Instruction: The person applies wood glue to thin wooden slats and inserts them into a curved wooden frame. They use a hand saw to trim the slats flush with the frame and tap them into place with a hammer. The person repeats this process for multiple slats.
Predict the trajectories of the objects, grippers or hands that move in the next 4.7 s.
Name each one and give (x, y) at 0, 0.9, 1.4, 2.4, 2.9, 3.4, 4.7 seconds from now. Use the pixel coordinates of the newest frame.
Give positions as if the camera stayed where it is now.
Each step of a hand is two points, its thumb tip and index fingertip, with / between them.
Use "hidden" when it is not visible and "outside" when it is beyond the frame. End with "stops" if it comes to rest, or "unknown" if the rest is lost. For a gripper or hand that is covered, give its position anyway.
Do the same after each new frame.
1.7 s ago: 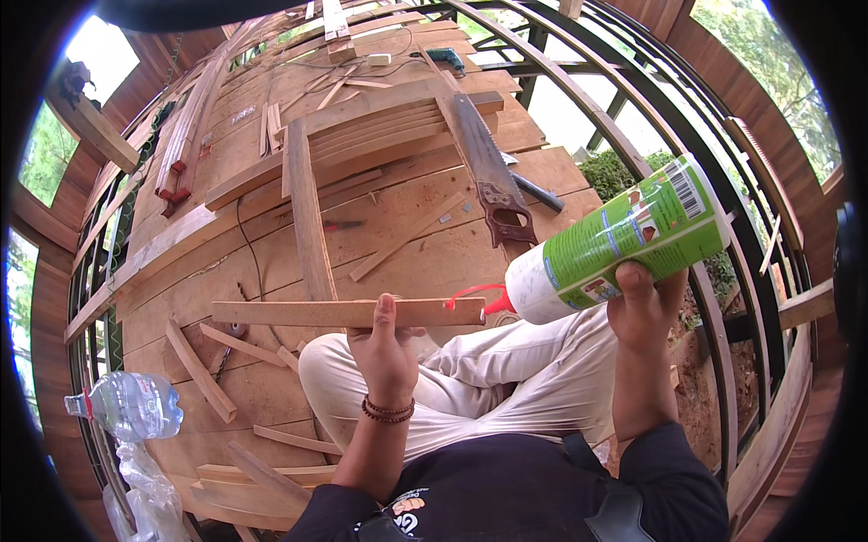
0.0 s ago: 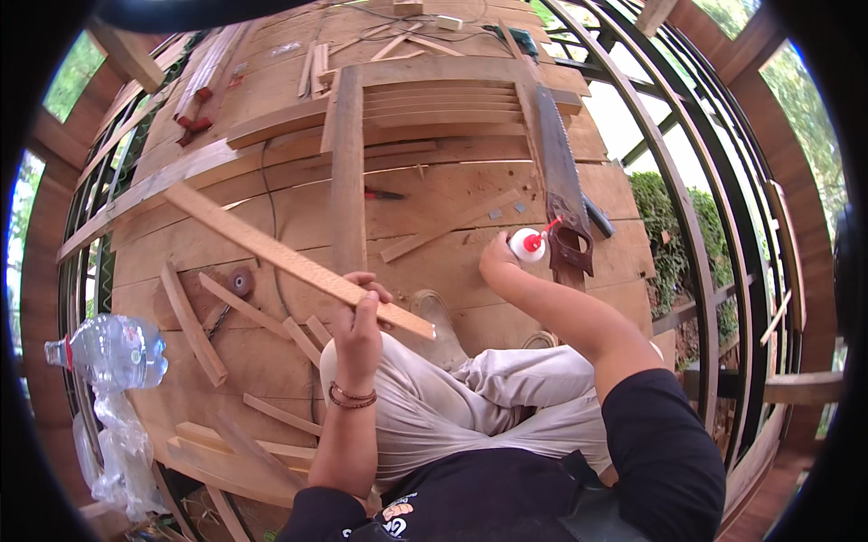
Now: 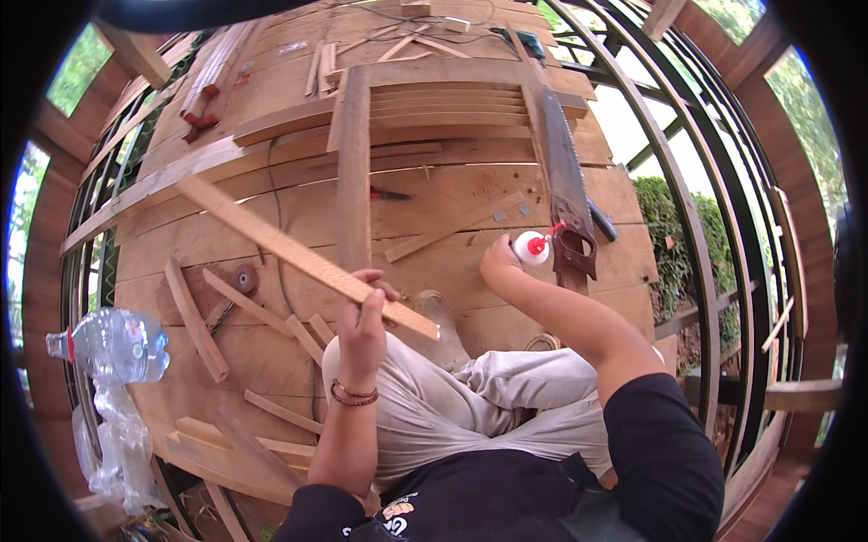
thin wooden slat: (309, 262) (499, 135) (466, 123) stops
left hand: (376, 291)/(379, 274) (486, 147)/(496, 118) (456, 132)/(473, 113) (453, 137)/(471, 118) (455, 136)/(470, 115) (455, 132)/(471, 111) (456, 139)/(469, 121)
right hand: (497, 269)/(498, 257) (590, 134)/(584, 132) (544, 133)/(550, 124) (540, 140)/(545, 131) (540, 136)/(547, 127) (539, 128)/(546, 119) (551, 138)/(550, 134)

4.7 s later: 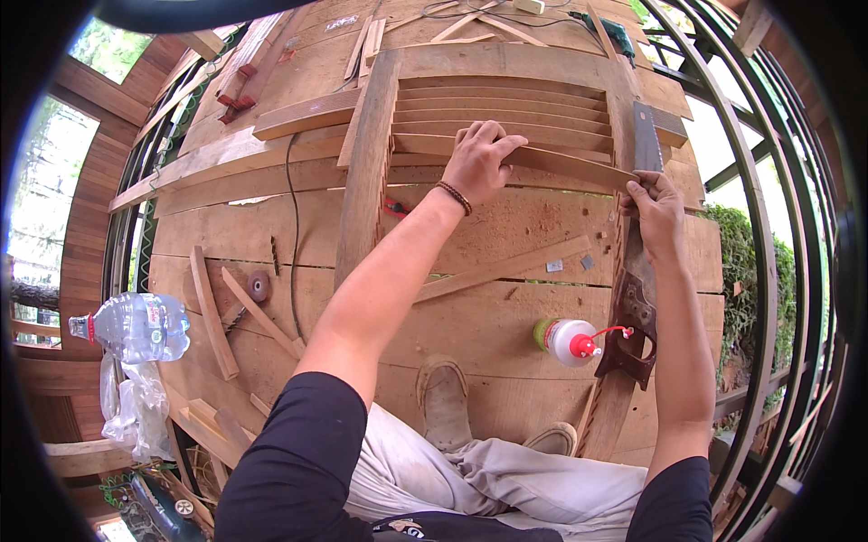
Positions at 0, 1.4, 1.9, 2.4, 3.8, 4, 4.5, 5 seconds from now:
hand saw with brown wooden handle: (637, 264) (649, 246) (712, 304) (664, 393) (727, 381) stops
hatchet-style hammer with black handle: hidden (686, 268) (686, 268) (686, 268) (663, 238) (651, 240) (654, 237) (660, 239)
left hand: (504, 166)/(523, 143) (506, 155)/(510, 130) (502, 155)/(507, 130) (504, 157)/(509, 132) (505, 157)/(512, 134) stops
right hand: (631, 181)/(631, 174) (641, 299)/(664, 287) (701, 369)/(692, 375) (641, 445)/(641, 451) (646, 269)/(653, 242) (633, 269)/(643, 239) (638, 267)/(651, 236) (634, 271)/(650, 236)

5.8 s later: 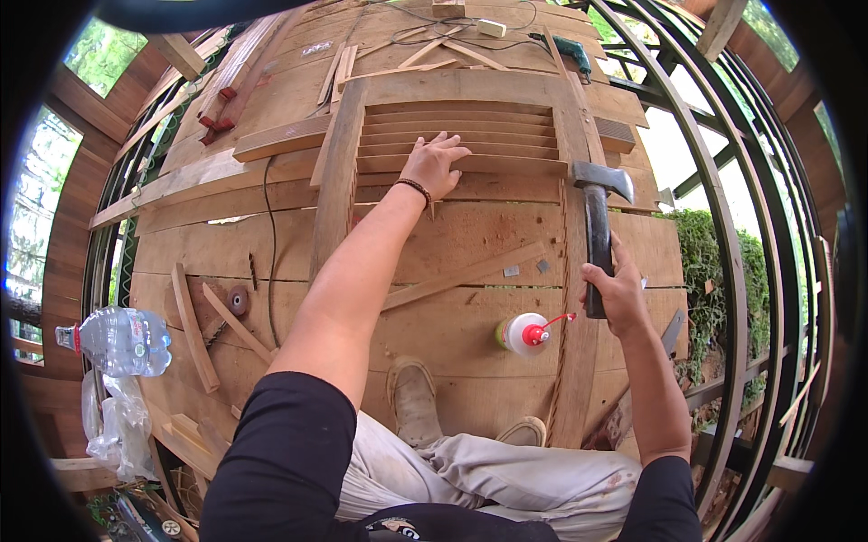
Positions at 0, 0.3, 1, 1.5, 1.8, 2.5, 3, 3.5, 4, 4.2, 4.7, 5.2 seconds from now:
green and white glue bottle with red nozzle: (522, 335) (522, 335) (522, 335) (522, 335) (522, 335) (522, 335) (522, 335) (522, 335) (521, 312) (436, 241) (401, 241) (394, 241)
hand saw with brown wooden handle: (669, 339) (669, 339) (669, 339) (669, 339) (669, 339) (669, 339) (648, 464) (775, 390) (736, 337) (727, 350) (725, 301) (643, 209)
hatchet-style hammer with black handle: (597, 233) (611, 245) (626, 339) (623, 330) (619, 332) stops
left hand: (454, 174)/(467, 152) (456, 172)/(468, 151) (468, 164)/(475, 141) (462, 164)/(470, 143) (460, 167)/(467, 144) (427, 273)/(437, 239) (346, 332)/(326, 281) (393, 308)/(380, 261) (531, 316)/(521, 276) (463, 252)/(438, 215) (415, 266)/(392, 250) (542, 162)/(536, 155)
right hand: (583, 269)/(601, 231) (596, 285)/(619, 246) (609, 372)/(634, 348) (600, 376)/(630, 352) (598, 378)/(629, 354) (603, 442)/(616, 434) (625, 433)/(634, 432) (733, 457)/(725, 426) (703, 482)/(686, 426) (695, 455)/(680, 409) (642, 413)/(649, 390) (637, 322)/(634, 317)

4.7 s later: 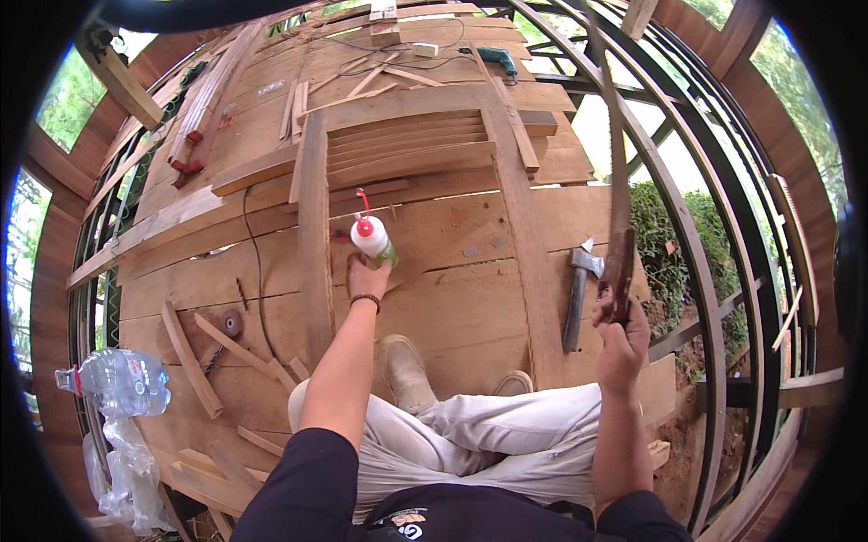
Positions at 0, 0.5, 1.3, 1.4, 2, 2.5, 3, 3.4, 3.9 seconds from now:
hand saw with brown wooden handle: (620, 196) (553, 163) (529, 194) (524, 196) (520, 215) stops
left hand: (388, 264)/(366, 254) (480, 155)/(474, 151) (492, 156)/(486, 157) (493, 152)/(485, 154) (498, 148)/(482, 151) (495, 148)/(480, 150) (491, 148)/(478, 152) (492, 148)/(478, 152) (488, 154)/(480, 154)
right hand: (605, 326)/(603, 304) (576, 253)/(575, 252) (553, 272)/(553, 278) (549, 273)/(550, 283) (545, 294)/(540, 312) (553, 300)/(549, 324) (549, 299)/(550, 318) (550, 302)/(548, 325) (548, 292)/(546, 312)

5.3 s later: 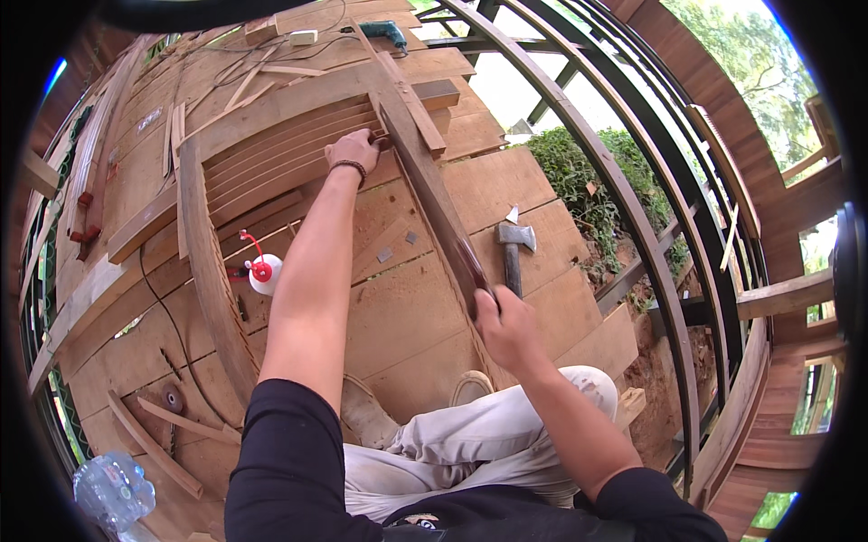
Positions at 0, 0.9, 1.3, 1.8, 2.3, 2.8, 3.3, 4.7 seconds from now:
green and white glue bottle with red nozzle: (266, 274) (266, 274) (266, 274) (266, 274) (266, 274) (266, 274) (266, 274) (513, 102)
hand saw with brown wooden handle: (442, 217) (440, 227) (440, 225) (488, 219) (593, 211) (561, 259) (551, 268) (552, 331)
left hand: (381, 142)/(372, 138) (378, 150)/(368, 142) (382, 150)/(371, 142) (386, 147)/(372, 137) (380, 153)/(364, 141) (391, 138)/(379, 136) (369, 352)/(352, 340) (379, 159)/(367, 138)
right hand: (485, 296)/(490, 312) (483, 300)/(486, 318) (484, 305)/(487, 322) (532, 305)/(523, 325) (621, 306)/(606, 317) (572, 318)/(577, 323) (558, 333)/(565, 333) (506, 106)/(516, 90)

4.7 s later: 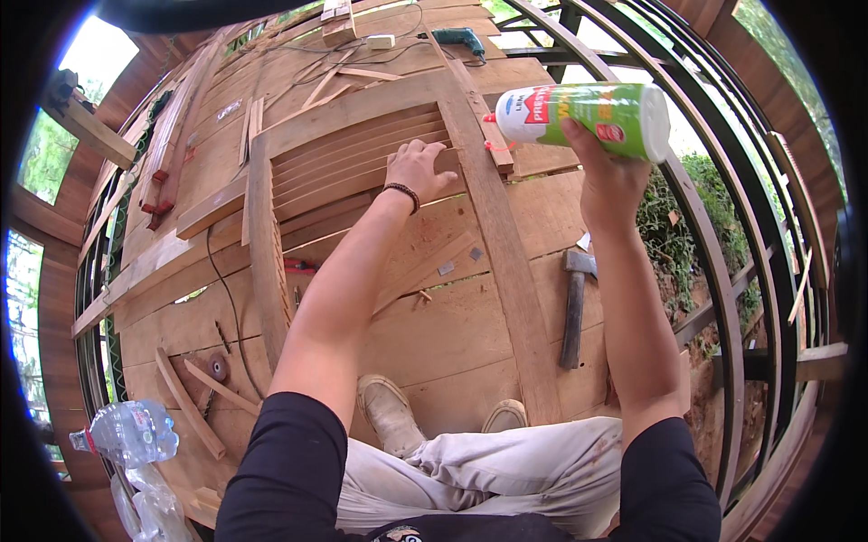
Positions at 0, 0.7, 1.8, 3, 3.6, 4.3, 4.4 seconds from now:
green and white glue bottle with red nozzle: (580, 118) (546, 147) (564, 138) (554, 136) (552, 136) (502, 112) (490, 101)
left hand: (449, 170)/(438, 147) (454, 183)/(447, 164) (447, 177)/(446, 157) (447, 167)/(451, 141) (445, 166)/(450, 138) (447, 165)/(450, 148) (447, 164)/(452, 147)
right hand: (565, 122)/(580, 104) (528, 151)/(546, 131) (552, 137)/(574, 117) (543, 138)/(567, 114) (542, 137)/(563, 115) (464, 126)/(484, 102) (451, 123)/(472, 96)

